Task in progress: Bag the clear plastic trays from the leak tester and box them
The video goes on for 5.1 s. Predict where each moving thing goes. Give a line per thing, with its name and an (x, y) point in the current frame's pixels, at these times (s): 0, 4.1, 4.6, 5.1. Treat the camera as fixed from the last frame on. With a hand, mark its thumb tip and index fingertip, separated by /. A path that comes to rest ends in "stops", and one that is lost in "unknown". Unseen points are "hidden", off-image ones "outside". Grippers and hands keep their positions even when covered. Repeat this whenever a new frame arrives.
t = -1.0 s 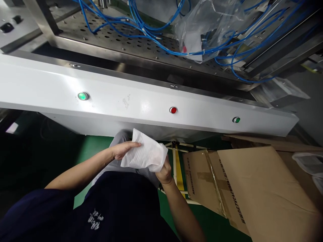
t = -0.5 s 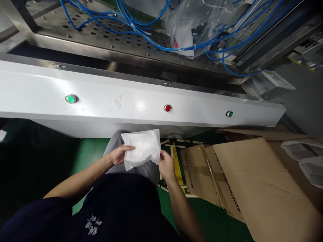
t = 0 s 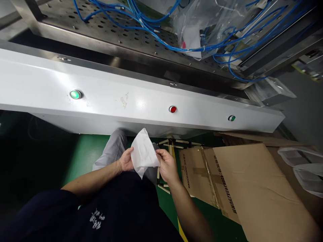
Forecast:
left hand: (134, 148)/(143, 149) outside outside outside

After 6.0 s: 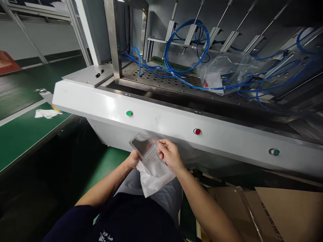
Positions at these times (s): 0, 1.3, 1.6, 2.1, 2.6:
white protective bag: hidden (185, 191) (200, 194) (222, 200) (227, 190)
clear plastic tray: (144, 147) (207, 159) (225, 163) (239, 154) (243, 158)
right hand: (158, 142)/(156, 143) (224, 148)/(216, 145) (247, 150)/(236, 144) (247, 165)/(241, 151) (267, 158)/(245, 159)

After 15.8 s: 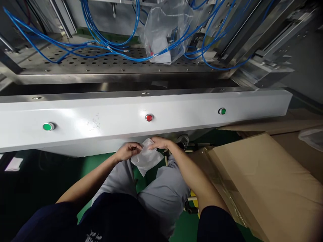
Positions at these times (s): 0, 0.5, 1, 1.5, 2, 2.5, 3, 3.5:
white protective bag: (146, 157) (142, 155) (142, 151) (143, 150) (139, 143) (140, 144) (140, 147) (137, 160)
left hand: (141, 151)/(142, 150) (140, 146)/(140, 144) (131, 138)/(134, 143) (132, 147)/(131, 148) (129, 138)/(124, 146) (128, 141)/(127, 145) (128, 143)/(129, 146) (127, 163)/(131, 159)
right hand: (148, 149)/(148, 148) (147, 146)/(143, 140) (150, 143)/(152, 144) (151, 144)/(154, 144) (147, 136)/(149, 140) (150, 152)/(152, 149) (156, 154)/(154, 149) (161, 150)/(159, 147)

